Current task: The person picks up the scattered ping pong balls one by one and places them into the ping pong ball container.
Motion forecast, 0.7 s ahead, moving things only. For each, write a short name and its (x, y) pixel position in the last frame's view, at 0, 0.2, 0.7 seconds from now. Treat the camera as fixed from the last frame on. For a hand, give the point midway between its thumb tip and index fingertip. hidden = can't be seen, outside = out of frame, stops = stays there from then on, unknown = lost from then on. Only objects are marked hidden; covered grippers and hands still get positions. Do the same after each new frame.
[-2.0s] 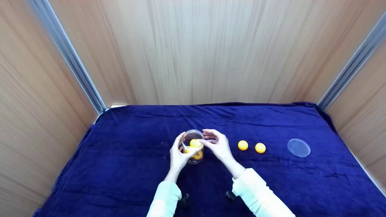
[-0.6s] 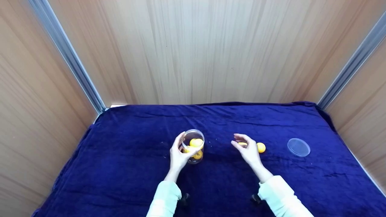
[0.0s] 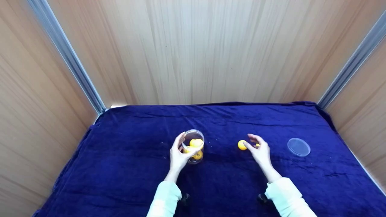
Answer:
right hand: (244, 139) (248, 140) (256, 142)

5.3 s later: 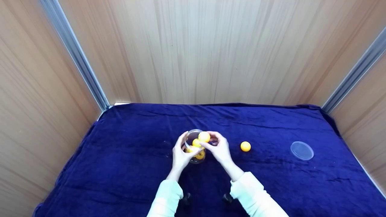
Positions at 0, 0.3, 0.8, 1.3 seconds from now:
orange ping pong ball: (204, 137) (200, 136) (191, 140) (191, 140)

